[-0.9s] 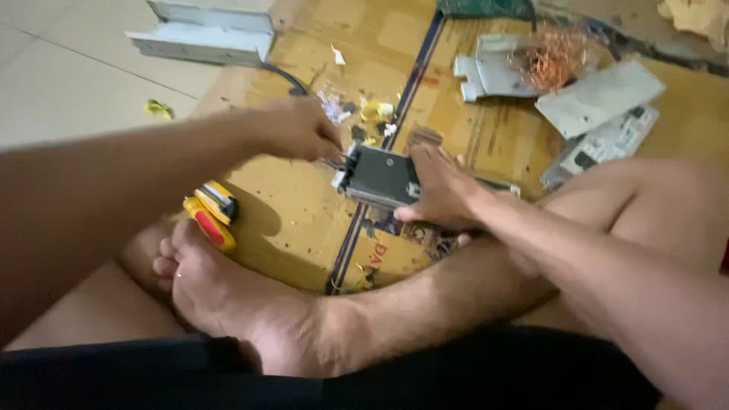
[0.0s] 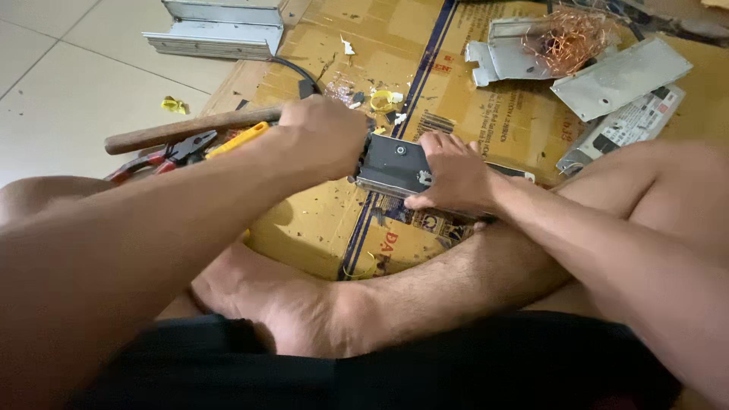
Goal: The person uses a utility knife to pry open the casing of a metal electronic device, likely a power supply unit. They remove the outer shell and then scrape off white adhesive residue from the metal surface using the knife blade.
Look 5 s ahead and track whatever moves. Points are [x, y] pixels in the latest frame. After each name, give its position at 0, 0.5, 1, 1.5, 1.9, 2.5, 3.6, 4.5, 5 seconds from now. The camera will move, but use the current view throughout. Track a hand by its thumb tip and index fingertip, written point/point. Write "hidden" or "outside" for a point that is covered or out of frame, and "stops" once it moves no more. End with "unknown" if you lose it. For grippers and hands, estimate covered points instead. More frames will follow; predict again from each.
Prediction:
black power supply unit in metal casing: [433, 177] [429, 170] [428, 175] [428, 171] [429, 185] [430, 186] [423, 173] [394, 159] [401, 156]
thin metal screwdriver: [343, 157] [342, 161] [342, 161] [342, 162] hidden hidden [343, 188] [342, 195] [336, 198]
left hand: [349, 138]/[345, 150] [335, 167]/[340, 159] [358, 153]/[357, 156] [338, 158]/[339, 152] [334, 177]/[329, 176] [343, 156]/[332, 160] [330, 189]/[338, 203] [326, 193]/[325, 212] [374, 220]/[367, 217]
right hand: [401, 204]/[423, 152] [410, 196]/[428, 152] [403, 204]/[422, 153] [418, 183]/[425, 149] [410, 222]/[414, 163] [413, 221]/[416, 165] [427, 207]/[405, 153] [395, 174]/[446, 126] [388, 203]/[431, 140]

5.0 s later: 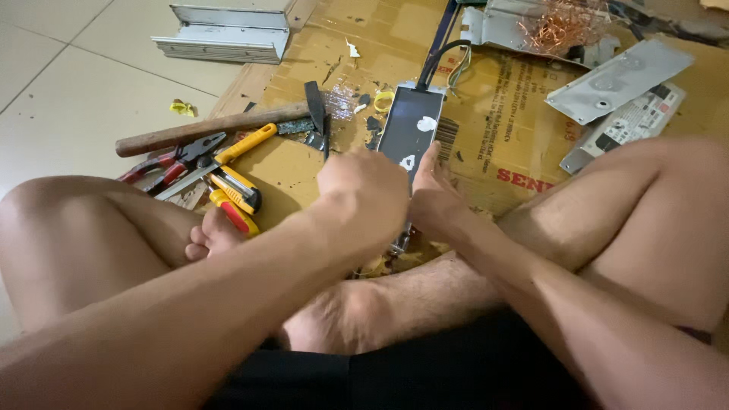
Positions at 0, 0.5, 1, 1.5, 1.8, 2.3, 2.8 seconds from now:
left hand: [380, 220]/[373, 217] [333, 198]/[337, 195] [373, 203]/[354, 197] [354, 206]/[350, 204] [344, 194]/[340, 189] [351, 182]/[346, 188] [371, 134]/[366, 143]
right hand: [393, 204]/[434, 141] [375, 185]/[437, 142] [380, 193]/[431, 146] [374, 194]/[435, 146] [381, 191]/[433, 145] stops

